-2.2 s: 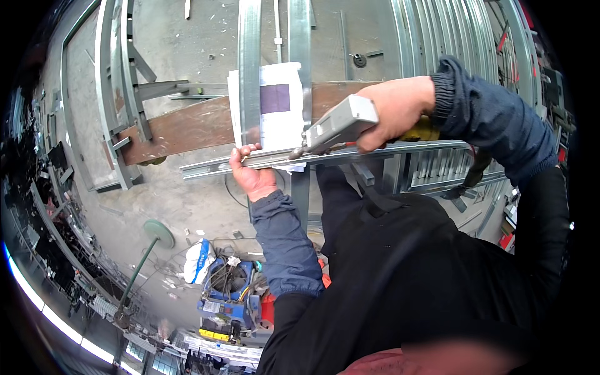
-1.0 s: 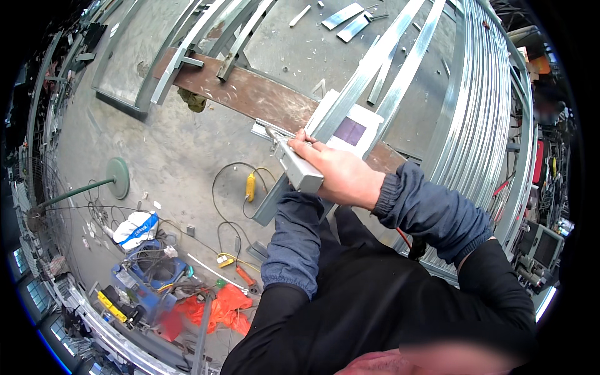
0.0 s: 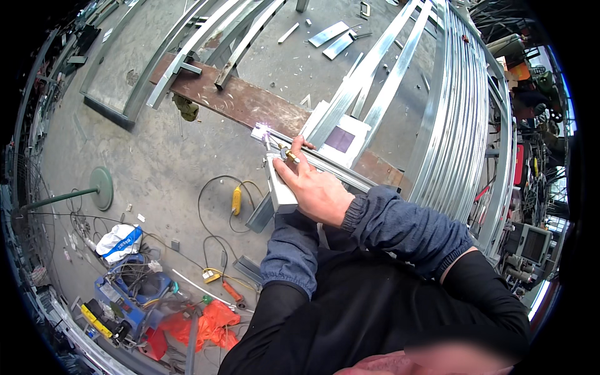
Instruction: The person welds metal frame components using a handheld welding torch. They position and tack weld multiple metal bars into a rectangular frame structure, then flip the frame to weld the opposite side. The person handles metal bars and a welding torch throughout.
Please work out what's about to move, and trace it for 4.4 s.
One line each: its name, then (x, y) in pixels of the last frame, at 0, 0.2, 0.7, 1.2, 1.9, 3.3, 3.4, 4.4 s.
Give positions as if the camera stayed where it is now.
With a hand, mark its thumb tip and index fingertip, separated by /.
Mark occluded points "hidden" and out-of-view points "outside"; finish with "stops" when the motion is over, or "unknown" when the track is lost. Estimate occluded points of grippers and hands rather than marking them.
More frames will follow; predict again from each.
silver handheld welding torch with yellow-taped grip: (280, 184) (282, 184) (285, 186) (304, 188) (326, 119) (325, 124) (325, 125) (459, 146)
long grooved galvanized metal rail: (361, 182) (362, 183) (365, 185) (381, 191) (388, 201) (397, 205) (398, 205) (427, 230)
left hand: (291, 163)/(278, 149) (293, 161)/(281, 146) (296, 159)/(285, 147) (299, 149)/(301, 145) (293, 144)/(296, 149) (294, 146)/(296, 149) (294, 146)/(296, 149) (281, 156)/(284, 157)
right hand: (304, 186)/(282, 160) (305, 187)/(283, 160) (307, 191)/(287, 161) (317, 205)/(302, 162) (324, 138)/(320, 139) (326, 142)/(321, 145) (326, 143)/(321, 145) (451, 172)/(443, 170)

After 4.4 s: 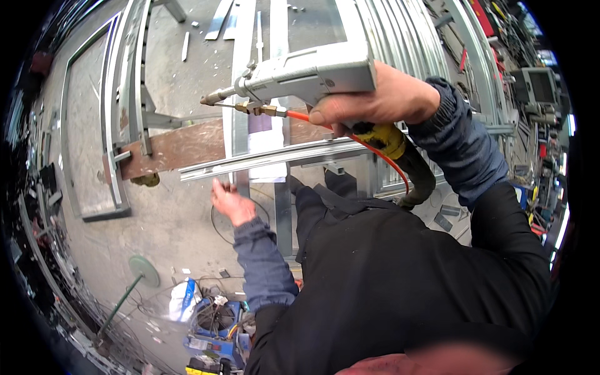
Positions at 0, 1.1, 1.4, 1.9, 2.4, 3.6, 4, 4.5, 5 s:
silver handheld welding torch with yellow-taped grip: (314, 77) (515, 161) (483, 178) (417, 187) (405, 185) (408, 181) stops
left hand: (217, 177)/(221, 176) (464, 217)/(465, 196) (379, 178)/(375, 165) (344, 158)/(340, 134) (347, 152)/(345, 135) stops
right hand: (315, 124)/(316, 118) (518, 185)/(497, 153) (489, 190)/(481, 172) (431, 197)/(419, 180) (420, 195)/(417, 185) (423, 191)/(418, 182) (423, 191)/(415, 179) (427, 190)/(420, 181) (427, 190)/(421, 179)

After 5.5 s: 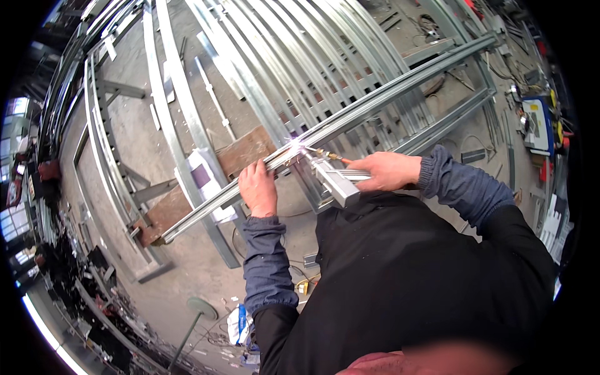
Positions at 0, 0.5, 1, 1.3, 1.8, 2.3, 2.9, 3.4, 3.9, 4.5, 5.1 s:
silver handheld welding torch with yellow-taped grip: (335, 182) (381, 163) (448, 117) (455, 103) (448, 107) stops
left hand: (273, 173)/(262, 162) (271, 175)/(260, 161) (357, 137)/(344, 119) (392, 106)/(382, 87) (387, 102)/(380, 89) (383, 103)/(378, 89) stops
right hand: (359, 187)/(353, 174) (401, 172)/(388, 152) (468, 119)/(452, 108) (472, 107)/(462, 104) (465, 110)/(457, 108) stops

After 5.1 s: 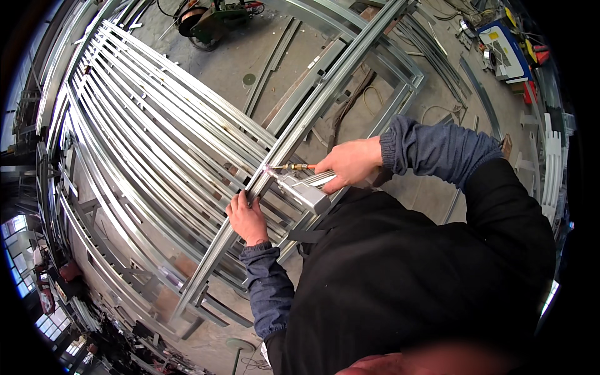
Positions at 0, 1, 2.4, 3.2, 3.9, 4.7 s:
silver handheld welding torch with yellow-taped grip: (305, 193) (299, 192) (314, 188) hidden (391, 85) (385, 77)
left hand: (257, 200)/(244, 191) (256, 196)/(245, 187) (259, 194)/(247, 186) (405, 277)/(433, 190) (357, 211)/(345, 184) (354, 199)/(343, 174)
right hand: (327, 191)/(327, 179) (314, 205)/(315, 191) (331, 199)/(321, 188) unknown

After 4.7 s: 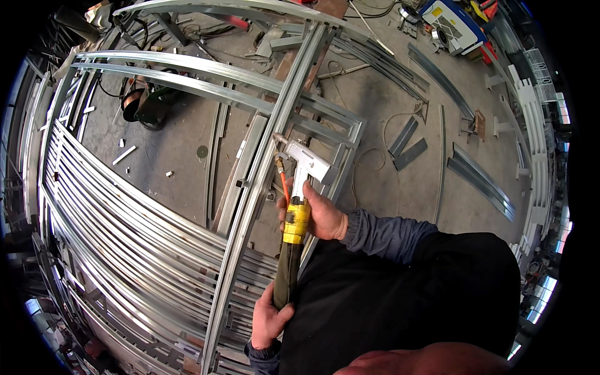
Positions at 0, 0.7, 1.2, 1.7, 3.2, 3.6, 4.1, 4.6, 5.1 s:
silver handheld welding torch with yellow-taped grip: (304, 169) (304, 167) (304, 168) (302, 172) (230, 160) (232, 160) (232, 163) stops
left hand: (293, 305)/(283, 279) (294, 303)/(285, 277) (296, 304)/(285, 279) (294, 306)/(284, 282) (220, 262)/(218, 240) (219, 262)/(219, 240) (220, 263)/(219, 241) stops
right hand: (309, 181)/(285, 185) (307, 181)/(285, 185) (306, 183)/(284, 187) (305, 186)/(283, 191) (214, 184)/(218, 181) (215, 184)/(218, 182) (217, 186)/(218, 183) (216, 186)/(218, 184) (215, 186)/(215, 187)

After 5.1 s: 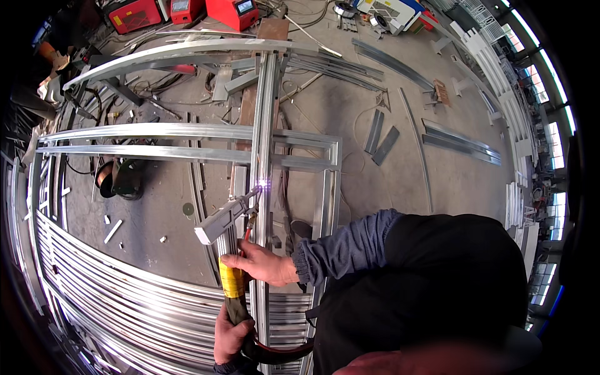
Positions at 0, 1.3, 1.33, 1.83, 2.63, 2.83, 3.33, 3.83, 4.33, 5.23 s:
silver handheld welding torch with yellow-taped grip: (224, 226) (300, 169) (301, 166) (296, 224) (287, 254) (289, 263) (288, 257) stops
long grooved galvanized metal rail: (259, 292) (259, 292) (259, 292) (259, 292) (259, 292) (259, 292) (259, 292) (257, 285) (254, 276) (259, 296)
left hand: (251, 324)/(244, 305) (341, 309)/(317, 282) (343, 311)/(320, 286) (334, 342)/(314, 328) (310, 298)/(295, 295) (308, 298)/(293, 292) (294, 297)/(279, 297) (268, 310)/(249, 312) (271, 322)/(240, 322) (274, 349)/(254, 349)
right hand: (222, 256)/(221, 254) (357, 227)/(339, 206) (365, 225)/(347, 202) (317, 248)/(312, 256) (290, 158)/(282, 152) (277, 160)/(260, 151) (269, 164)/(249, 161) (272, 151)/(251, 157) (257, 94)/(235, 87) (269, 119)/(254, 124)

